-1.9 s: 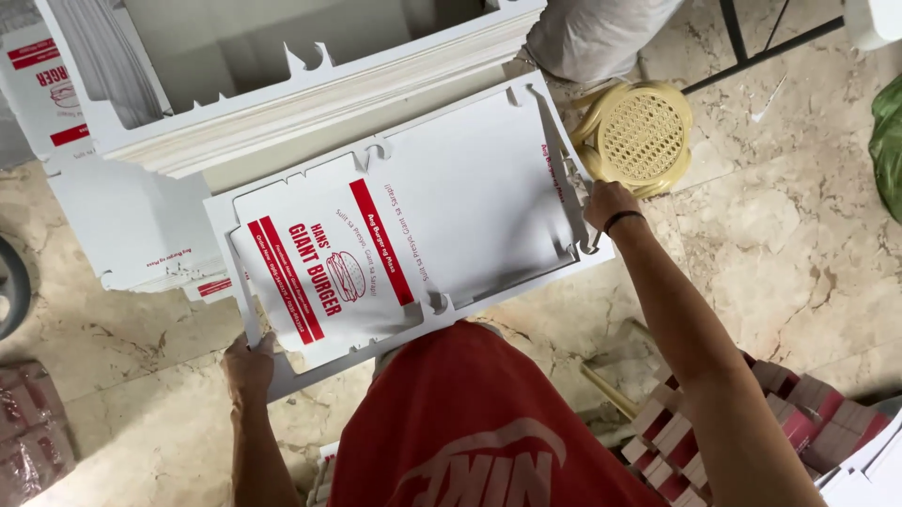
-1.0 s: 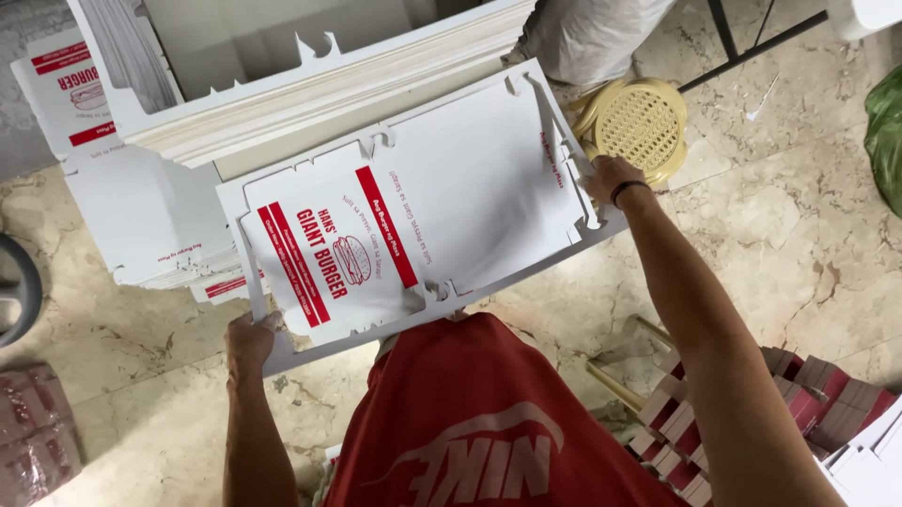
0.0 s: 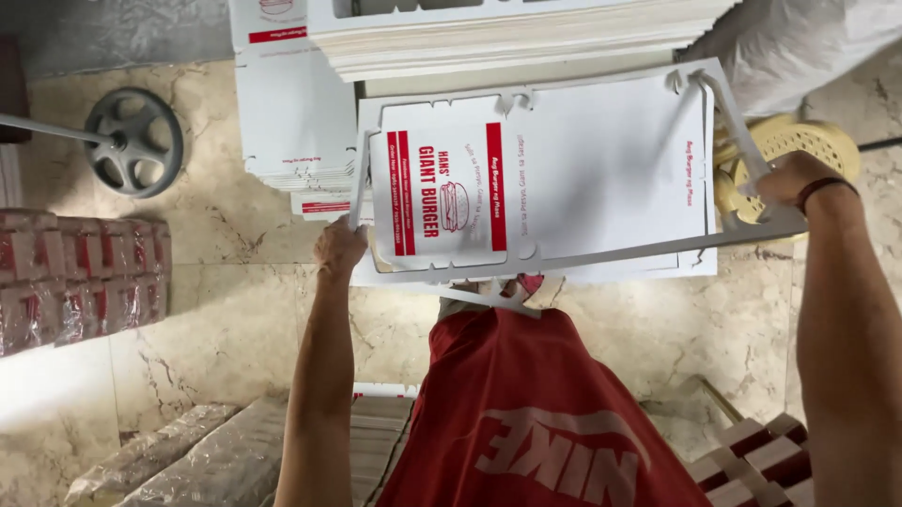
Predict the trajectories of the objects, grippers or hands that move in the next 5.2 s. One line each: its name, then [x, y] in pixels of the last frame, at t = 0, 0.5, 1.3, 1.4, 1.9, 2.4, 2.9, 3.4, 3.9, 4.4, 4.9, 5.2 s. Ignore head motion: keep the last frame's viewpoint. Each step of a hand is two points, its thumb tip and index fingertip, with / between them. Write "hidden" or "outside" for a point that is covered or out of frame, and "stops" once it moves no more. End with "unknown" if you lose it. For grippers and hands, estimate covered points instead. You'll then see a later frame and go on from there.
white die-cut cardboard border frame: [550, 176] [549, 176] [521, 192] [518, 192] [518, 185] [540, 175] [541, 92] outside outside outside outside outside
left hand: [365, 225]/[352, 219] [360, 223]/[346, 217] [370, 201]/[365, 203] [368, 192]/[363, 195] [368, 179]/[363, 176] [333, 173]/[326, 163] [280, 72]/[277, 67] outside outside outside outside outside
right hand: [742, 191]/[766, 180] [740, 197]/[766, 191] [710, 193]/[712, 192] [713, 184]/[712, 187] [723, 162]/[730, 166] [775, 157]/[789, 159] [867, 53]/[884, 57] outside outside outside outside outside

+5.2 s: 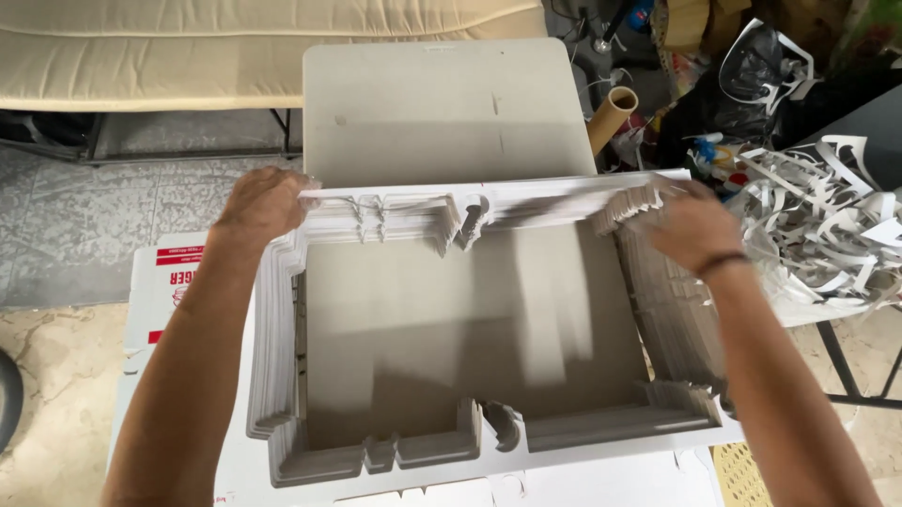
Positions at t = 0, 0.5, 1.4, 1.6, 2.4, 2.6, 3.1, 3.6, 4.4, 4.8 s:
left hand: [314, 203]/[311, 185] [308, 198]/[306, 192] [298, 206]/[301, 175] [278, 250]/[227, 186] [284, 374]/[227, 311] [337, 496]/[335, 404] outside outside outside outside
right hand: [627, 229]/[655, 206] [568, 189]/[571, 171] [561, 195]/[571, 167] [611, 227]/[635, 176] [719, 354]/[741, 324] [675, 441]/[675, 376] outside/[748, 488] outside outside outside

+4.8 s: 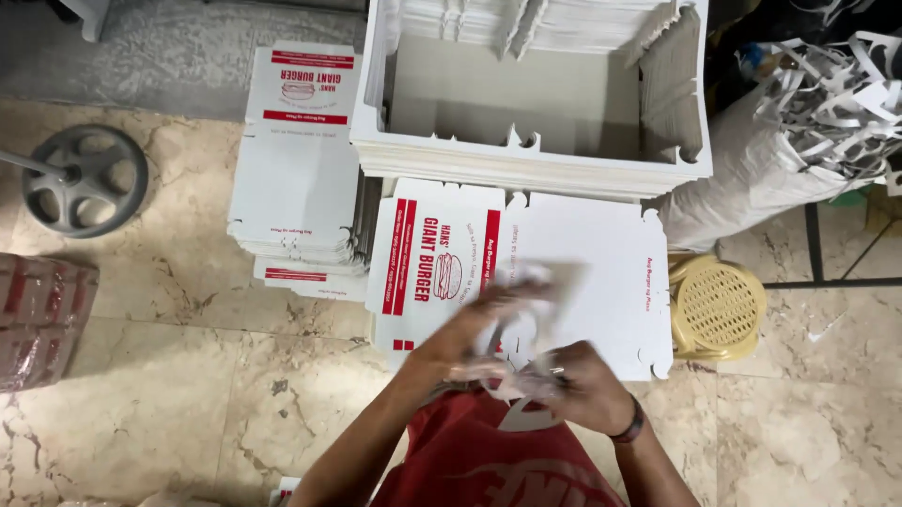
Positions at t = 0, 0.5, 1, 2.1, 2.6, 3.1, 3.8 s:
thin white cardboard trim strip: [519, 352] [603, 350] [589, 403] [668, 346] [644, 360] [648, 337] [612, 344]
left hand: [519, 371]/[537, 292] [576, 388]/[578, 331] [619, 449]/[642, 386] [647, 307]/[646, 300] [642, 398]/[636, 380] [616, 395]/[610, 366] [609, 322]/[601, 292]
right hand: [513, 385]/[536, 388] [634, 336]/[617, 368] [605, 425]/[598, 432] [657, 383]/[652, 369] [656, 344]/[634, 327] [629, 361]/[647, 331] [603, 353]/[587, 333]

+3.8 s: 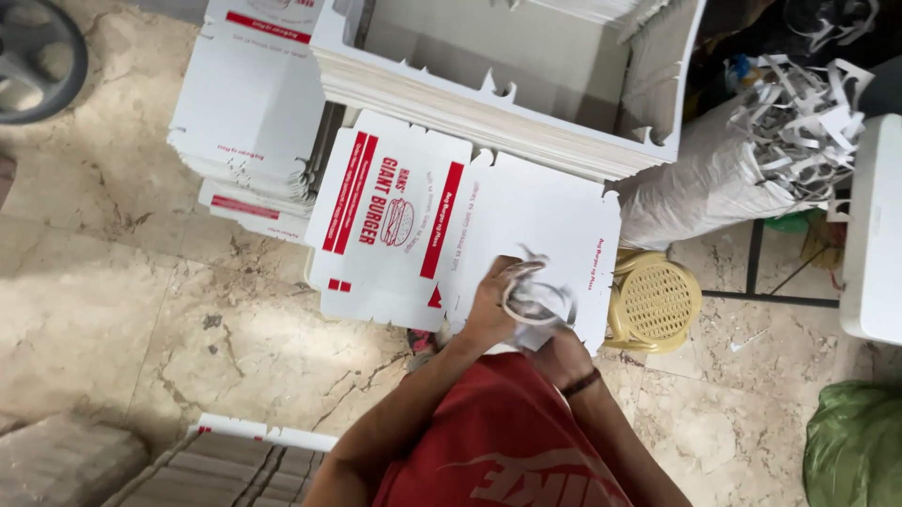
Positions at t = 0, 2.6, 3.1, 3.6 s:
left hand: [537, 282]/[535, 252] [551, 236]/[525, 180] [442, 188]/[409, 160] [343, 246]/[323, 247]

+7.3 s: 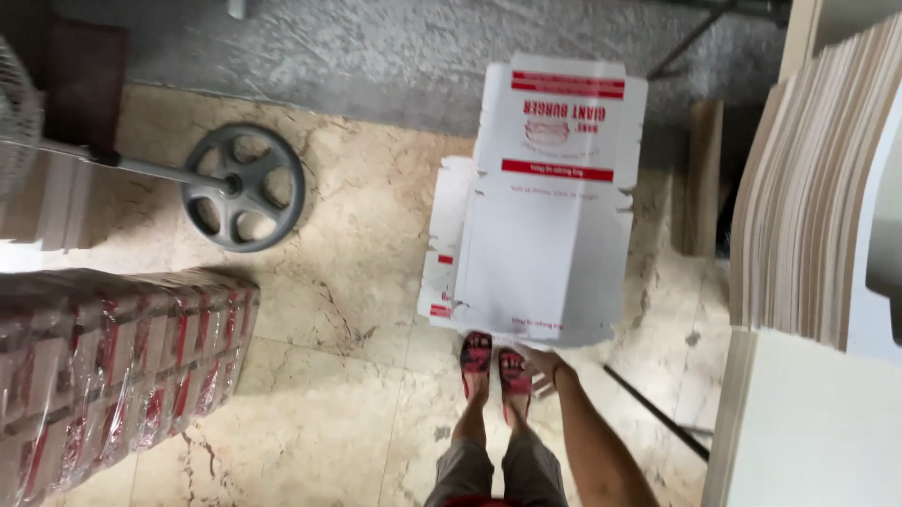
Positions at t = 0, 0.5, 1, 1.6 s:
stack of Giant Burger printed box blanks: [552, 200] [551, 211] [563, 225] [550, 202]
right hand: [511, 359]/[519, 367] [515, 355]/[519, 355] [578, 380]/[600, 367] [597, 331]/[609, 329]

